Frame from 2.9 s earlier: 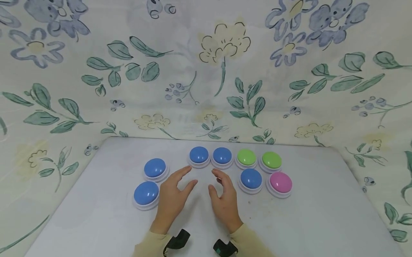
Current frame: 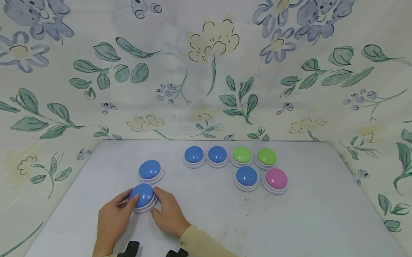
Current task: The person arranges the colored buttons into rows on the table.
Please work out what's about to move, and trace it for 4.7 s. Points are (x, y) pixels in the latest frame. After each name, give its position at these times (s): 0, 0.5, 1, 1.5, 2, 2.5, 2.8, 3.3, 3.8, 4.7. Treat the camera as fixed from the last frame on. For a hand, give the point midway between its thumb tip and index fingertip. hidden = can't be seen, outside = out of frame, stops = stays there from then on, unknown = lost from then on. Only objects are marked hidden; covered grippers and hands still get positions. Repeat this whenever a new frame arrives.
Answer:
blue button with white base: (143, 197) (149, 195) (156, 193) (164, 189) (174, 187) (186, 183) (194, 180) (206, 175) (212, 174) (215, 177)
left hand: (125, 191) (136, 196) (141, 193) (147, 190) (158, 187) (169, 183) (177, 180) (190, 175) (196, 174) (199, 176)
right hand: (144, 196) (150, 193) (155, 189) (163, 186) (172, 183) (184, 180) (192, 177) (204, 173) (210, 172) (210, 175)

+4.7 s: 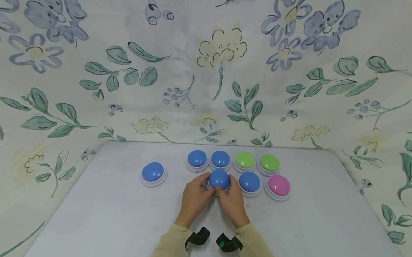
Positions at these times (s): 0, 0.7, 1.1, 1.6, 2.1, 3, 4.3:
left hand: (202, 179) (202, 181) (202, 180) (202, 179) (184, 169) (146, 161) (132, 168)
right hand: (214, 179) (212, 181) (213, 180) (211, 179) (205, 179) (173, 183) (154, 173)

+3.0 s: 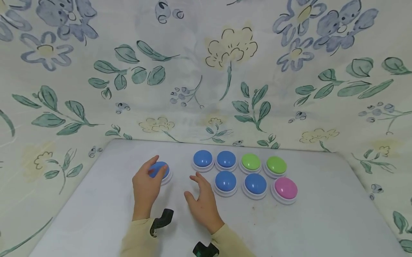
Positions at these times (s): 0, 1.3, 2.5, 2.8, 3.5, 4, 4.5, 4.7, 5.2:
blue button with white base: (160, 172) (160, 172) (159, 172) (159, 173) (164, 173) (168, 173) (172, 174) (174, 175) (179, 175)
left hand: (152, 160) (138, 167) (143, 174) (143, 174) (150, 172) (153, 173) (158, 173) (158, 174) (163, 174)
right hand: (179, 182) (159, 173) (157, 175) (157, 175) (162, 174) (166, 175) (170, 176) (171, 177) (175, 178)

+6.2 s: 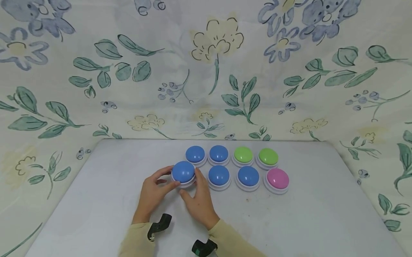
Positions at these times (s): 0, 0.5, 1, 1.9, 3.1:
blue button with white base: (183, 173) (187, 175) (189, 176) (191, 178) (193, 178)
left hand: (168, 173) (171, 174) stops

